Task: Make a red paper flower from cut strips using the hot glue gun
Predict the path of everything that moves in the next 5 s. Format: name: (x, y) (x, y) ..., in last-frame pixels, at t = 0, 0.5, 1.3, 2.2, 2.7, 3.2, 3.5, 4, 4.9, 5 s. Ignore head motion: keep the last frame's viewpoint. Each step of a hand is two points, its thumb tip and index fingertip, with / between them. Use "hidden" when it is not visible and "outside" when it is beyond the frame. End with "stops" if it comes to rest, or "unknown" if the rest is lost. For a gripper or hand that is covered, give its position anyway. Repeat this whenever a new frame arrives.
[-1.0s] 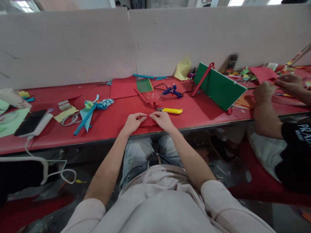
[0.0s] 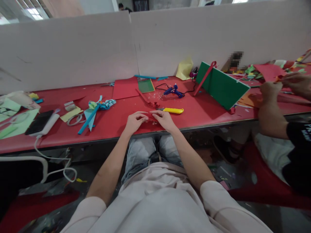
left hand: (148, 117)/(148, 119) (149, 119)/(148, 115) (146, 115)/(141, 109) (147, 113)/(144, 116) (146, 112)/(143, 118) (146, 114)/(145, 116) (149, 117)/(146, 117) (147, 116)/(146, 118) (145, 114)/(145, 114) (147, 115)/(146, 112)

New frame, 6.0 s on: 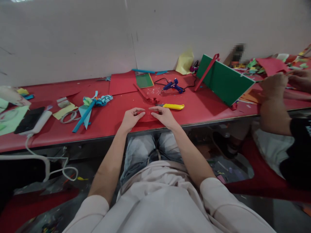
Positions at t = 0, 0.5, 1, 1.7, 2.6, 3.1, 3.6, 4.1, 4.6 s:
left hand: (147, 113)/(145, 111) (146, 111)/(144, 113) (141, 107)/(141, 108) (147, 112)/(145, 109) (148, 114)/(146, 109) (144, 110)/(143, 109) (151, 113)/(148, 113) (146, 108)/(141, 107) (148, 114)/(144, 113)
right hand: (150, 113)/(148, 109) (149, 113)/(148, 113) (147, 118)/(146, 113) (151, 111)/(151, 104) (151, 110)/(149, 109) (151, 113)/(149, 105) (150, 110)/(150, 110) (150, 112)/(149, 110) (150, 113)/(148, 112)

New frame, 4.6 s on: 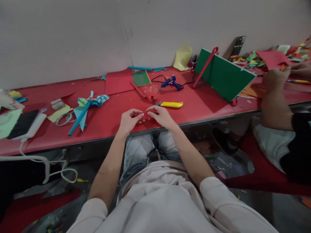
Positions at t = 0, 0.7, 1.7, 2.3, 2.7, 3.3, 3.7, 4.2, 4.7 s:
left hand: (146, 114)/(142, 113) (142, 111)/(141, 113) (144, 112)/(141, 113) (145, 114)/(142, 114) (145, 113)/(144, 115) (142, 113)/(141, 112) (144, 115)/(142, 111) (142, 110)/(142, 113) (140, 110)/(139, 111)

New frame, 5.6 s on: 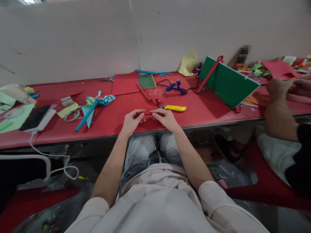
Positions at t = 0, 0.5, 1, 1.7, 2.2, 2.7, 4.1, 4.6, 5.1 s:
right hand: (152, 114)/(149, 112) (152, 112)/(151, 114) (152, 116)/(149, 114) (151, 116)/(149, 114) (151, 115)/(149, 114) (151, 114)/(149, 116) (170, 107)/(163, 105) unknown

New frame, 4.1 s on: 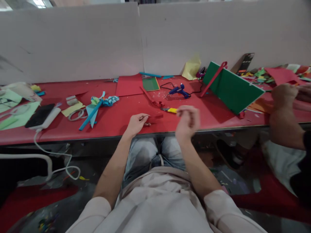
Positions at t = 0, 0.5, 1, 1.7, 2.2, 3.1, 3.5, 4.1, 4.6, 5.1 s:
small piece of red paper: (153, 118) (155, 118) (157, 117) (152, 116) (153, 116) (154, 115) (154, 110) (154, 112) (155, 112) (155, 110)
left hand: (151, 114)/(150, 116) (151, 116)/(152, 116) (150, 116)/(152, 116) (153, 118)/(152, 113) (152, 117)/(152, 114) (154, 113)/(150, 113) (154, 106)/(152, 108) (155, 110)/(154, 112) (156, 114)/(155, 112) (155, 111)/(153, 110)

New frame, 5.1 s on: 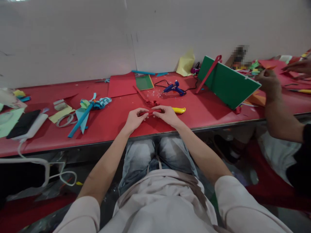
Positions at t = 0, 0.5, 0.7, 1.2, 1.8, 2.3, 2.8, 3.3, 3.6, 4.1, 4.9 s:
small piece of red paper: (150, 112) (150, 114) (149, 113) (150, 113) (150, 113) (149, 114) (150, 115) (150, 115) (149, 116) (151, 114) (152, 119)
left hand: (150, 113)/(148, 112) (149, 114)/(148, 114) (148, 113)/(147, 113) (150, 113)/(149, 113) (150, 112)/(149, 114) (148, 115)/(148, 111) (147, 115)/(148, 115) (147, 114)/(149, 114) (148, 116)/(150, 117) (149, 117)/(150, 115) (149, 121)/(150, 122)
right hand: (152, 113)/(150, 110) (151, 113)/(151, 112) (152, 115)/(151, 113) (152, 113)/(150, 111) (152, 112)/(150, 111) (152, 115)/(149, 112) (153, 115)/(150, 114) (150, 113)/(153, 113) (150, 115)/(153, 114) (150, 116)/(152, 115) (156, 119)/(153, 120)

